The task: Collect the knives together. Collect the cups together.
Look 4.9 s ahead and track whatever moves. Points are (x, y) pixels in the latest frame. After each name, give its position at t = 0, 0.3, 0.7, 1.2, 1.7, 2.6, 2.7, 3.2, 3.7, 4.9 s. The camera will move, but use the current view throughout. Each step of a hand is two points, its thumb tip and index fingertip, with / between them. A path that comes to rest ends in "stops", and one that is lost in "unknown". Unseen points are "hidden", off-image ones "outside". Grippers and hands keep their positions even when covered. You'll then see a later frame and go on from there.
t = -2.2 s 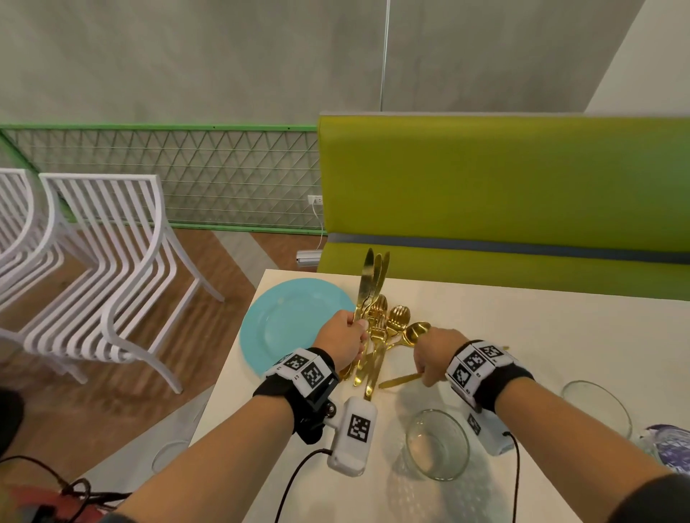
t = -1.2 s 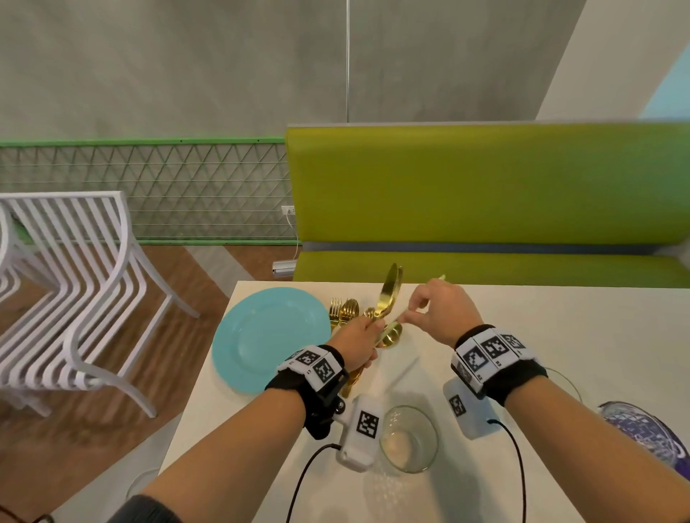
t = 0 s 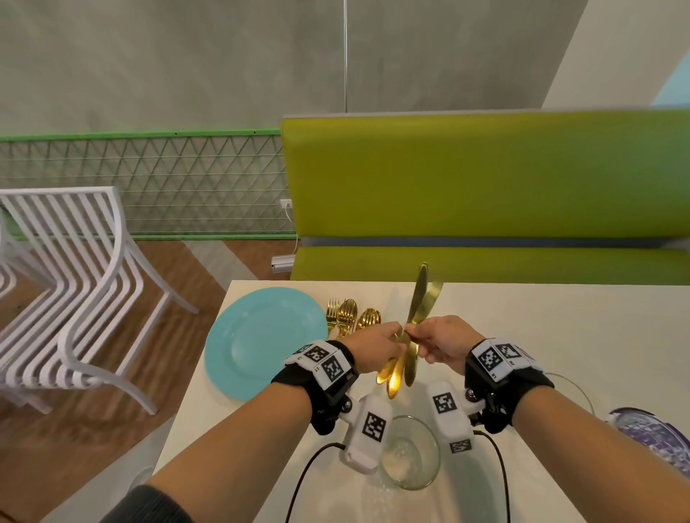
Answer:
bunch of gold knives: (410, 332) (426, 357) (401, 359) (385, 358) (387, 350) stops
clear drinking glass: (408, 453) (408, 453) (408, 453) (408, 453) (408, 453) (409, 457) (418, 444) (439, 372) (405, 370) (271, 429)
clear drinking glass: (567, 396) (567, 396) (567, 396) (567, 396) (567, 396) (567, 396) (567, 396) (551, 403) (511, 387) (326, 445)
left hand: (405, 347)/(410, 344) (359, 332)/(363, 319) (345, 334)/(349, 328) (345, 334)/(348, 329) (344, 356)/(351, 350) (419, 494)/(396, 421) (429, 482)/(403, 411) (453, 400)/(421, 353) (422, 397)/(388, 349) (286, 462)/(253, 414)
right hand: (407, 329)/(407, 340) (420, 361)/(425, 369) (400, 360)/(405, 368) (377, 348)/(400, 354) (422, 349)/(434, 356) (533, 484)/(551, 475) (536, 477)/(569, 463) (511, 419)/(571, 416) (478, 401)/(514, 388) (305, 477)/(351, 436)

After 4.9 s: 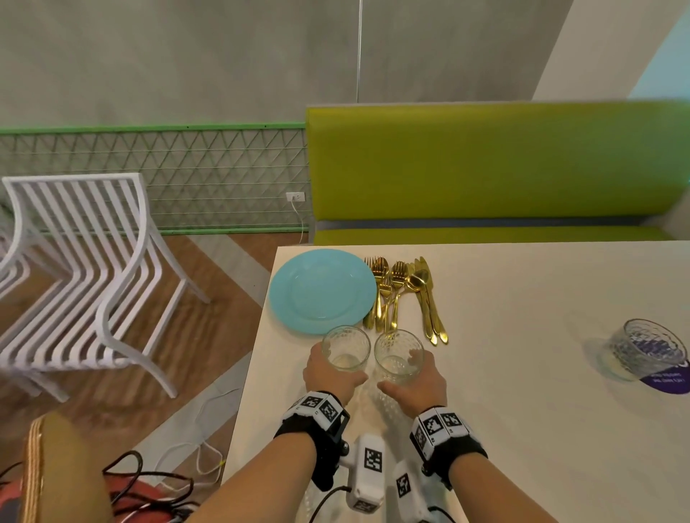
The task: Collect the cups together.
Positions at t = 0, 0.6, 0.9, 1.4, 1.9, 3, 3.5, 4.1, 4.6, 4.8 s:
clear drinking glass: (644, 349) (644, 349) (644, 349) (644, 349) (642, 348) (468, 441) (442, 454) (413, 420) (406, 415) (405, 411)
clear drinking glass: hidden hidden (261, 506) (261, 506) (261, 506) (261, 506) (263, 514) (356, 426) (348, 417) (348, 416)
left hand: (363, 373)/(326, 342) (368, 374)/(310, 352) (415, 379)/(371, 339) (519, 410)/(512, 385) (525, 379)/(528, 365) outside outside/(237, 494) (377, 457)/(334, 409) (359, 456)/(316, 407) (307, 447)/(291, 406)
right hand: (380, 384)/(412, 355) (399, 401)/(433, 361) (465, 437)/(507, 406) (604, 408)/(659, 410) (605, 364)/(639, 359) (439, 466)/(474, 432) (414, 479)/(450, 446) (392, 447)/(422, 410) (393, 451)/(423, 406) (416, 451)/(446, 396)

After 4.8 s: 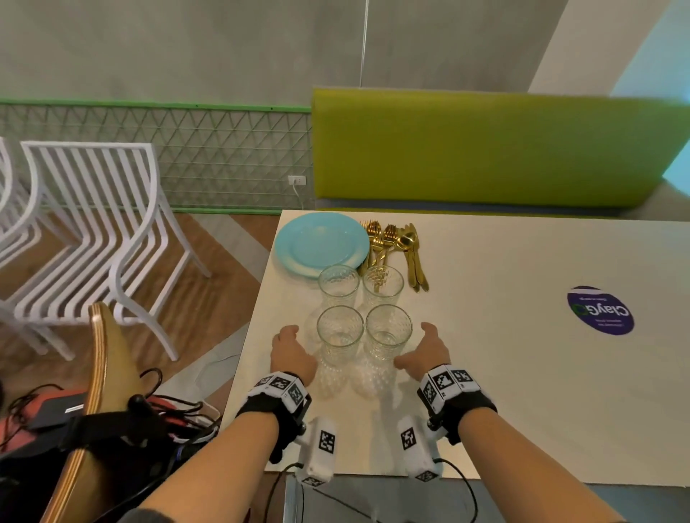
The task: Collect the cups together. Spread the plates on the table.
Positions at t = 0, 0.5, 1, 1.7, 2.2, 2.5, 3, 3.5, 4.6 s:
turquoise plate: (321, 244) (321, 244) (321, 244) (317, 242) (311, 237) (305, 221) (411, 150) (534, 201) outside
left hand: (306, 356)/(293, 327) (268, 270)/(277, 273) (279, 261)/(278, 270) (297, 252)/(291, 259) (290, 245)/(286, 250) (280, 226)/(281, 230) (358, 156)/(365, 159) (488, 174)/(478, 173) (601, 212)/(574, 221)
right hand: (396, 362)/(423, 325) (451, 263)/(457, 251) (464, 280)/(469, 274) (440, 285)/(445, 280) (447, 284)/(451, 281) (447, 280)/(452, 277) (514, 117)/(505, 136) (625, 209)/(645, 204) outside

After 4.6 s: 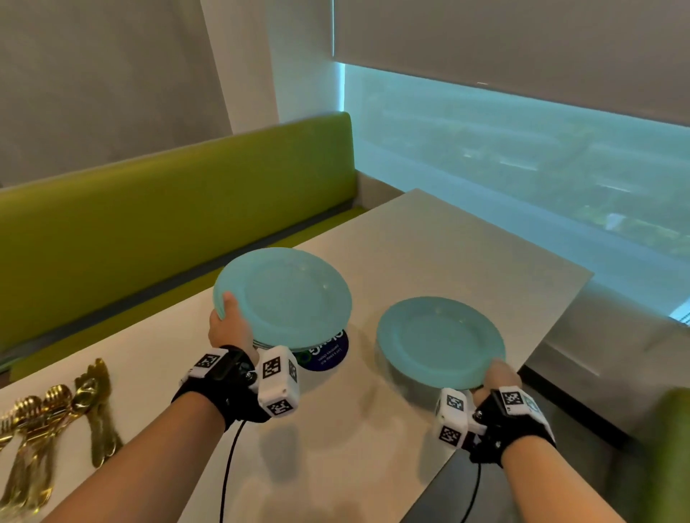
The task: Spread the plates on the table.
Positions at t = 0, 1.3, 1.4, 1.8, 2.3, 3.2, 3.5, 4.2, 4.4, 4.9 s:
turquoise plate: (282, 298) (321, 352) (309, 358) (355, 406) (323, 467) (307, 443) stops
turquoise plate: hidden hidden hidden (140, 367) (133, 406) (211, 374) (244, 327) (349, 274) (355, 277) (352, 268)
left hand: (227, 293)/(225, 301) (238, 340)/(260, 344) (213, 356)/(238, 359) outside/(23, 408) outside/(1, 449) (48, 386)/(110, 376) (115, 325)/(162, 325) (144, 287)/(173, 293) (149, 286)/(177, 292) (165, 283)/(187, 292)
right hand: (478, 356)/(475, 359) (384, 352)/(382, 350) (381, 362)/(375, 363) (398, 474)/(395, 457) outside (278, 394)/(272, 406) (301, 332)/(305, 343) (371, 293)/(372, 292) (371, 291)/(374, 292) (351, 284)/(359, 287)

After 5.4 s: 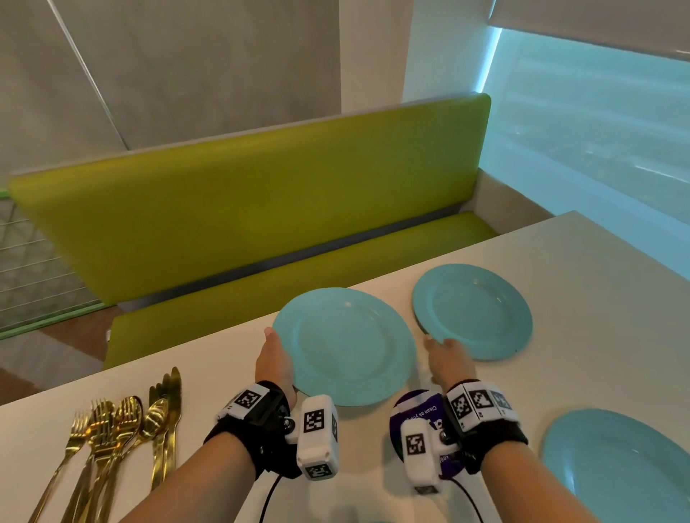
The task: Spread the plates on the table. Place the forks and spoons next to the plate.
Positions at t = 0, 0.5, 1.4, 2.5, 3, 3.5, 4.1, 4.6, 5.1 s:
turquoise plate: (344, 345) (326, 370) (294, 372) stops
bunch of gold forks and spoons: (106, 455) (106, 455) (106, 455) (106, 455) (106, 455) (84, 475) (84, 465) (98, 443) (90, 432)
left hand: (271, 326)/(293, 334) (245, 356)/(264, 382) (208, 399)/(220, 414) outside outside outside outside outside outside
right hand: (426, 339)/(435, 344) (379, 372)/(367, 376) (329, 413)/(341, 410) outside (103, 490)/(129, 494) (31, 488)/(101, 486) (8, 499)/(99, 429) (87, 462)/(101, 456) (62, 448)/(89, 433)

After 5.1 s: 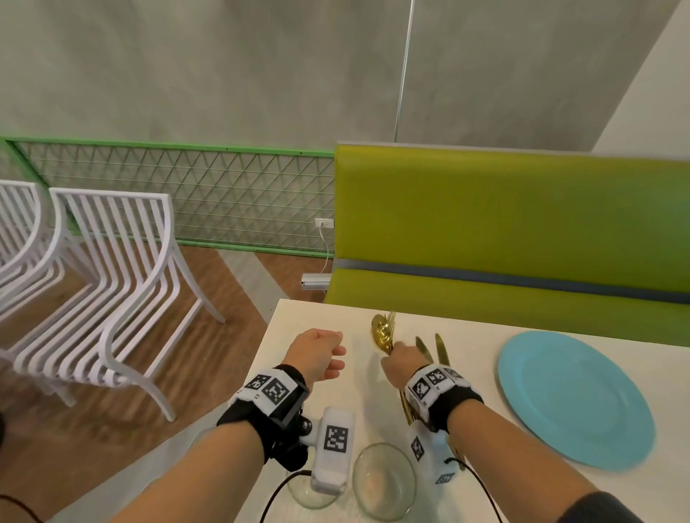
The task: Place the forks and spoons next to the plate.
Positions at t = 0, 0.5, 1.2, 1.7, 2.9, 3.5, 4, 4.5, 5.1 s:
bunch of gold forks and spoons: (392, 354) (487, 416) outside outside outside outside outside outside outside
left hand: (338, 331)/(340, 338) (499, 461)/(508, 455) outside outside outside outside outside outside outside
right hand: (389, 356)/(394, 355) (477, 385)/(484, 419) outside outside outside outside outside outside outside

